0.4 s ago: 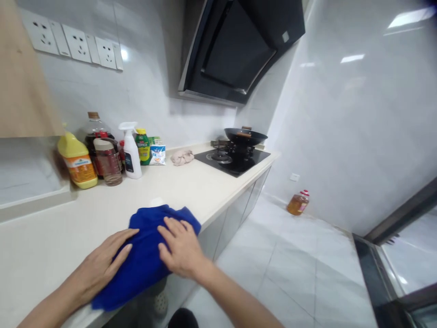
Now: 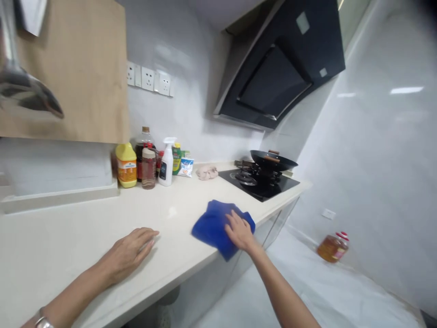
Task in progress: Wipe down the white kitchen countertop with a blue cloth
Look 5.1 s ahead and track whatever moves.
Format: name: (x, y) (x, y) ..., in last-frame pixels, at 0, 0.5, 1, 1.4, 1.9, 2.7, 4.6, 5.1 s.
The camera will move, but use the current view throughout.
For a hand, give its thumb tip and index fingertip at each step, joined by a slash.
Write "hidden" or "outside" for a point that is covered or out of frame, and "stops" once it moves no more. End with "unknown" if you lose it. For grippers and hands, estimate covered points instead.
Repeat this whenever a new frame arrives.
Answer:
blue cloth: (223, 227) (192, 242) (109, 251) (130, 220) (153, 222) (52, 274) outside outside
left hand: (153, 243)/(159, 236) (70, 267)/(85, 264) (61, 264)/(83, 250) (50, 261)/(72, 259) (63, 258)/(85, 246) (83, 264)/(93, 243) outside outside
right hand: (226, 225)/(226, 216) (179, 244)/(185, 226) (84, 263)/(94, 234) (118, 218)/(127, 205) (139, 223)/(146, 210) (115, 216)/(111, 226) unknown

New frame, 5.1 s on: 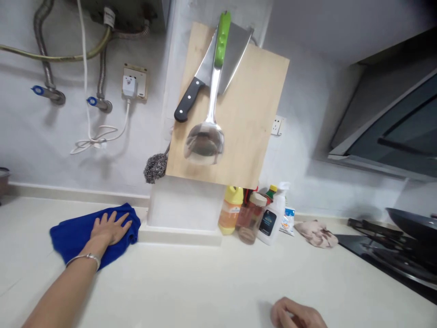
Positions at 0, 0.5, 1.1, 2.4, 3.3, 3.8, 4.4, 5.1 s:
blue cloth: (96, 234) (79, 250) outside outside (197, 313) outside outside outside
left hand: (130, 222)/(126, 213) (114, 234)/(106, 224) (97, 309)/(94, 278) outside/(313, 325) (230, 298)/(216, 271) (99, 303)/(100, 272) (7, 303)/outside outside/(52, 321)

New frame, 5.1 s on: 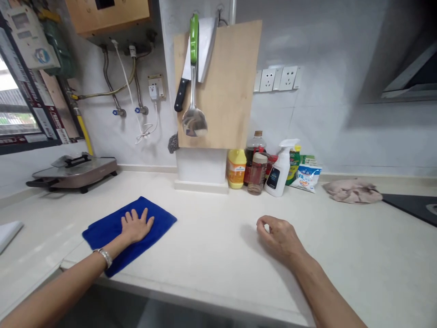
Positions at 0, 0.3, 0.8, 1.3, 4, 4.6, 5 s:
blue cloth: (128, 231) (165, 249) (208, 266) (166, 241) (152, 199) (143, 190) (122, 195)
left hand: (153, 218)/(144, 209) (187, 237)/(182, 221) (233, 282)/(232, 248) (182, 238)/(187, 223) (165, 190)/(163, 185) (154, 181)/(152, 179) (136, 184)/(130, 182)
right hand: (261, 224)/(259, 230) (255, 227)/(253, 233) (260, 227)/(260, 233) (267, 229)/(269, 234) unknown

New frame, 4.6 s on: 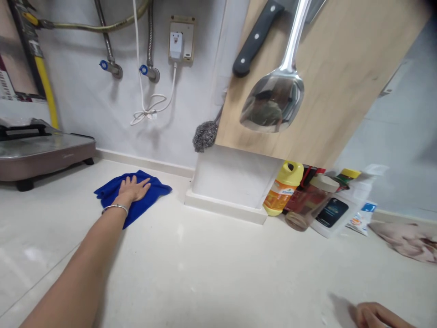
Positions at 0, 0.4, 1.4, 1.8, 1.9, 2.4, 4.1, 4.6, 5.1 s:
blue cloth: (131, 194) (95, 199) (136, 270) (249, 327) outside outside outside outside (403, 271)
left hand: (150, 184)/(147, 178) (120, 184)/(111, 179) (178, 251)/(165, 228) outside/(273, 276) outside/(341, 323) (262, 251)/(255, 241) unknown

